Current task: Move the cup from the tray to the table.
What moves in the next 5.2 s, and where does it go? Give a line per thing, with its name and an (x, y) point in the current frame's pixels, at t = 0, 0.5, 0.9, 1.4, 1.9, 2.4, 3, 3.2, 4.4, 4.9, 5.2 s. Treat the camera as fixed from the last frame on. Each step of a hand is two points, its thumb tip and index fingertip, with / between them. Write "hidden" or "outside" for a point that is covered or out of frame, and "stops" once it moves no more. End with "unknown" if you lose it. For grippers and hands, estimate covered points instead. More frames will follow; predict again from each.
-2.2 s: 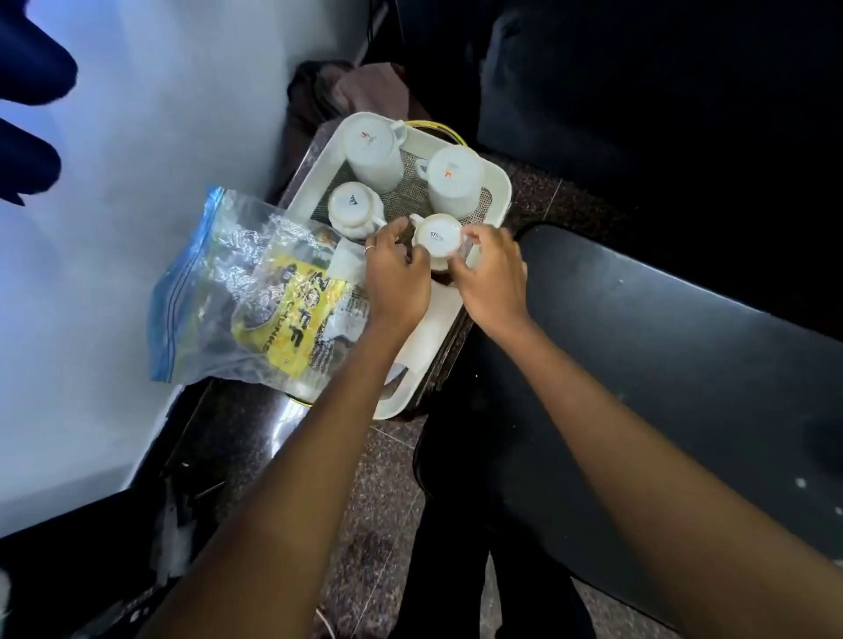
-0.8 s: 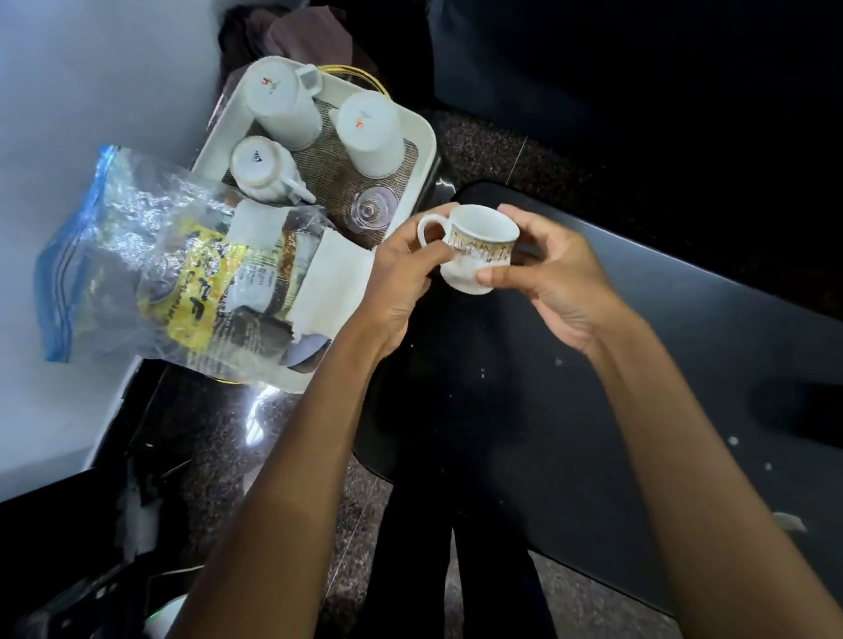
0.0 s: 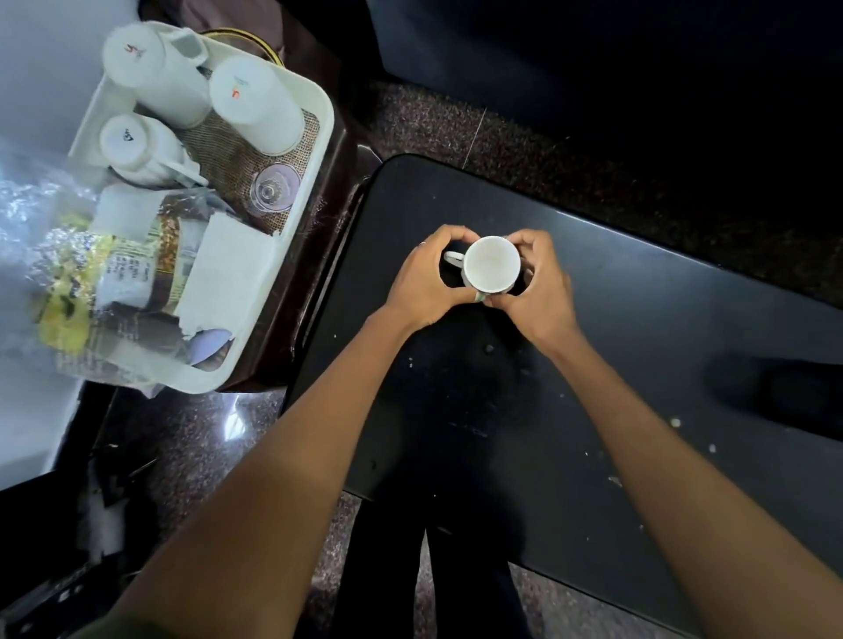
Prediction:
small white cup with gold pattern: (142, 150) (142, 150) (142, 150) (142, 150) (142, 135) (135, 138) (182, 146) (253, 184) (581, 307) (579, 300) (581, 297)
left hand: (487, 296)/(477, 244) (484, 286)/(479, 233) (474, 283)/(450, 217) (297, 194)/(294, 165) (101, 116)/(87, 96) (66, 95)/(96, 120) (138, 140)/(159, 148) (229, 177)/(240, 178) (563, 345)/(568, 279) (566, 334)/(562, 268) (566, 329)/(563, 264)
right hand: (475, 298)/(506, 246) (478, 288)/(502, 237) (477, 291)/(524, 216) (317, 204)/(313, 153) (177, 170)/(196, 172) (164, 152)/(137, 185) (169, 126)/(197, 120) (246, 199)/(274, 161) (567, 347)/(598, 288) (567, 335)/(599, 277) (569, 333)/(598, 277)

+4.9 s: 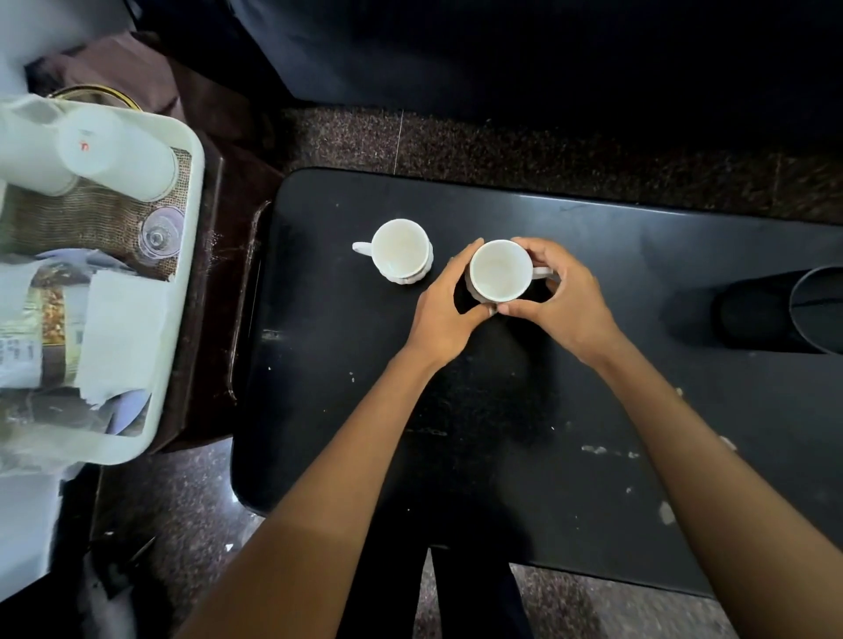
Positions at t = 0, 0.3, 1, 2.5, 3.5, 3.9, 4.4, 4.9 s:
tall white mug: (117, 153) (117, 153) (117, 153) (74, 147) (264, 283) (347, 331) (383, 347) (389, 349)
left hand: (496, 310)/(477, 245) (495, 305)/(477, 240) (466, 316)/(452, 270) (38, 154)/(63, 163) (229, 295)/(243, 238) (336, 376)/(327, 300) (369, 386)/(374, 310) (368, 384)/(383, 310)
right hand: (493, 311)/(509, 245) (496, 308)/(510, 245) (501, 281)/(520, 232) (74, 173)/(111, 133) (233, 319)/(270, 247) (329, 380)/(354, 296) (364, 383)/(391, 320) (363, 381)/(402, 319)

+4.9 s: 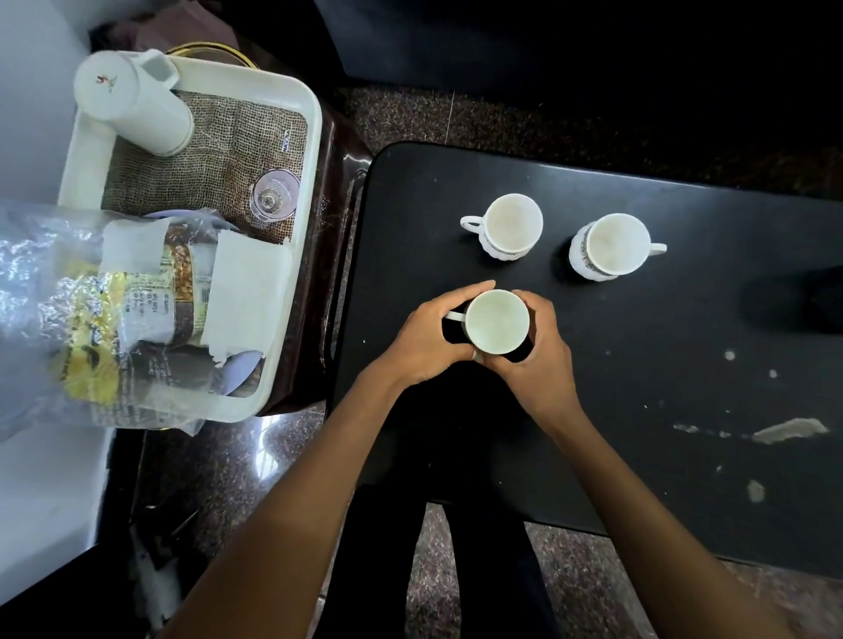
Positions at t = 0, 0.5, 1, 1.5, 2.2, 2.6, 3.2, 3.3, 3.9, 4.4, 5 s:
tall white mug: (133, 103) (133, 103) (133, 103) (133, 103) (159, 123) (303, 160) (558, 247) (586, 269) (639, 352) (609, 346) (606, 347)
left hand: (475, 357)/(490, 285) (459, 343)/(454, 277) (211, 195)/(216, 175) (70, 107)/(84, 109) (81, 125)/(108, 117) (257, 156)/(231, 143) (551, 294)/(519, 218) (579, 323)/(542, 228) (610, 402)/(629, 314) (590, 384)/(600, 308) (591, 384)/(594, 308)
right hand: (471, 354)/(510, 294) (491, 349)/(533, 295) (315, 223)/(306, 197) (150, 120)/(165, 99) (165, 75)/(153, 104) (331, 149)/(326, 159) (604, 287)/(582, 229) (613, 318)/(620, 237) (617, 407)/(668, 345) (595, 385)/(620, 323) (587, 382)/(614, 323)

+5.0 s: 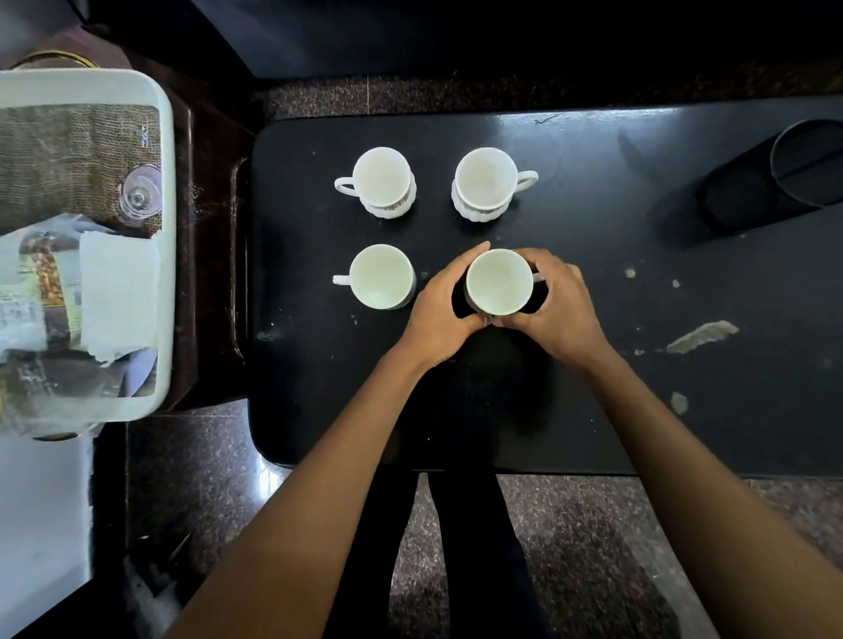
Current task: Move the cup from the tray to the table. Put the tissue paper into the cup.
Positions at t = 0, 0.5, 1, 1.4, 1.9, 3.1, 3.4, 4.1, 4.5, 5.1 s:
white tissue paper stack: (119, 294) (119, 294) (119, 294) (119, 294) (119, 294) (96, 252) (88, 248) (193, 217) (539, 160) outside
left hand: (490, 322)/(482, 247) (469, 332)/(453, 266) (339, 310)/(349, 275) (115, 311)/(117, 274) (102, 313)/(72, 275) (64, 253)/(34, 246) (72, 253)/(87, 244) (199, 237)/(186, 221) (498, 181)/(499, 212) outside
right hand: (488, 322)/(506, 259) (493, 326)/(528, 248) (397, 289)/(393, 245) (183, 285)/(175, 247) (153, 264)/(157, 224) (94, 232)/(123, 193) (74, 247)/(100, 237) (231, 220)/(218, 214) (561, 191)/(556, 202) outside

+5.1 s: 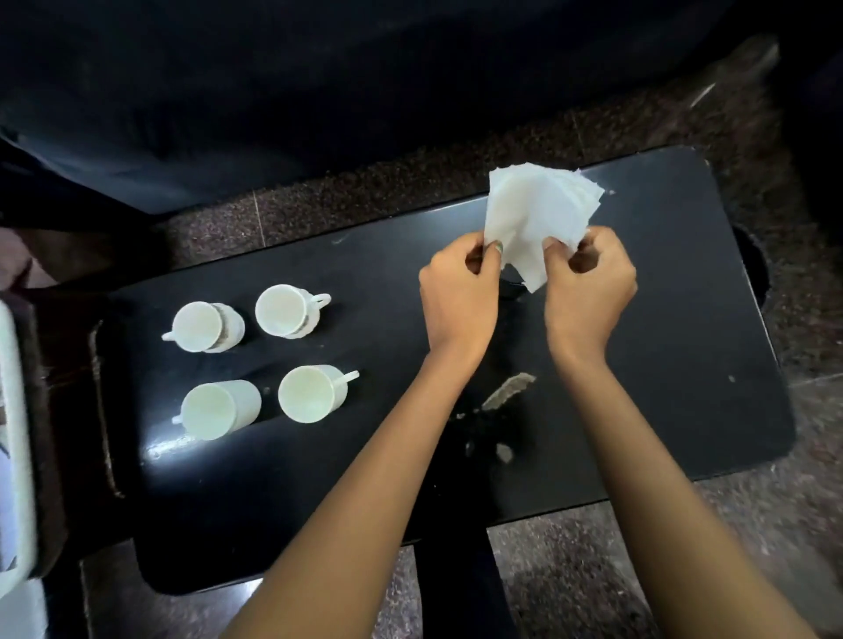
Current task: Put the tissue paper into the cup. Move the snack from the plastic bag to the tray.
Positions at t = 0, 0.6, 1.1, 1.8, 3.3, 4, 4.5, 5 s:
white tissue paper stack: (537, 217) (539, 225) (526, 236) (524, 238) (454, 257) hidden hidden hidden
left hand: (491, 241)/(499, 236) (503, 251)/(496, 234) (496, 256)/(489, 236) (481, 249)/(478, 225) (312, 335)/(304, 288) outside outside outside
right hand: (555, 238)/(562, 245) (532, 250)/(556, 246) (546, 244)/(544, 241) (544, 244)/(552, 226) (363, 335)/(380, 291) outside outside outside

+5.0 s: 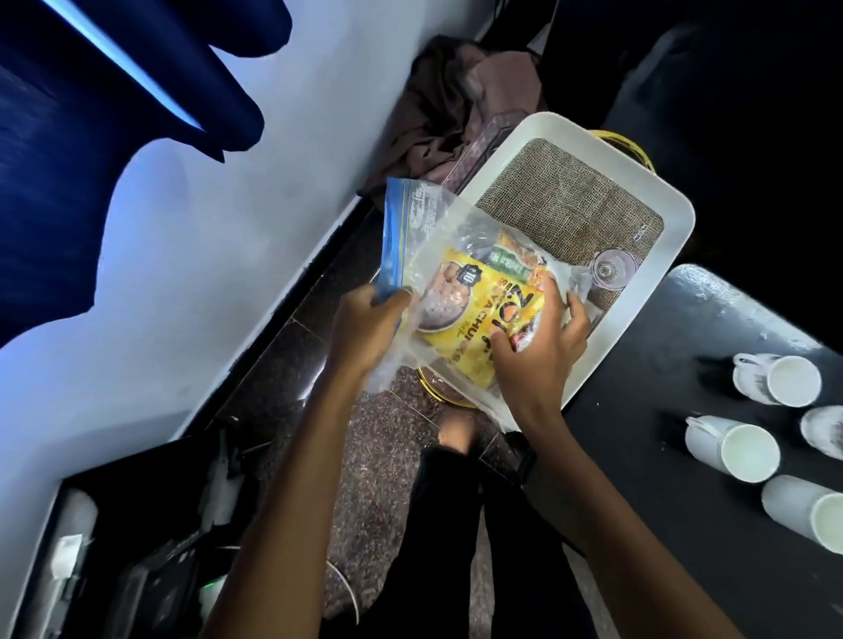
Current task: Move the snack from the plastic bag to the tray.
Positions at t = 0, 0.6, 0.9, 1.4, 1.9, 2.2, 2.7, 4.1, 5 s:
clear zip bag with blue seal: (468, 292) (509, 239) (567, 247) (606, 257) (579, 272) (566, 283) (503, 312) (461, 319) (475, 320)
yellow snack packet: (474, 314) (486, 220) (550, 247) (625, 294) (625, 300) (605, 324) (543, 352) (612, 249) (612, 249)
white and green snack packet: (506, 262) (512, 264) (517, 265) (554, 258) (546, 257) (572, 253) (520, 274) (488, 287) (558, 184)
brown and orange mixture snack packet: hidden hidden (502, 278) (527, 287) (521, 288) (515, 282) (461, 316) (431, 319) (446, 314)
left hand: (408, 291)/(408, 310) (556, 240)/(551, 263) (614, 249)/(610, 295) (591, 282)/(616, 262) (502, 274)/(502, 301) (495, 279)/(510, 289) (440, 314)/(451, 324) (413, 325)/(421, 321) (414, 329)/(395, 322)
right hand: (499, 328)/(549, 273) (538, 280)/(528, 256) (706, 255)/(682, 244) (756, 268)/(737, 260) (684, 293)/(694, 269) (685, 289)/(679, 284) (572, 317)/(572, 314) (515, 309)/(510, 311) (625, 205)/(631, 192)

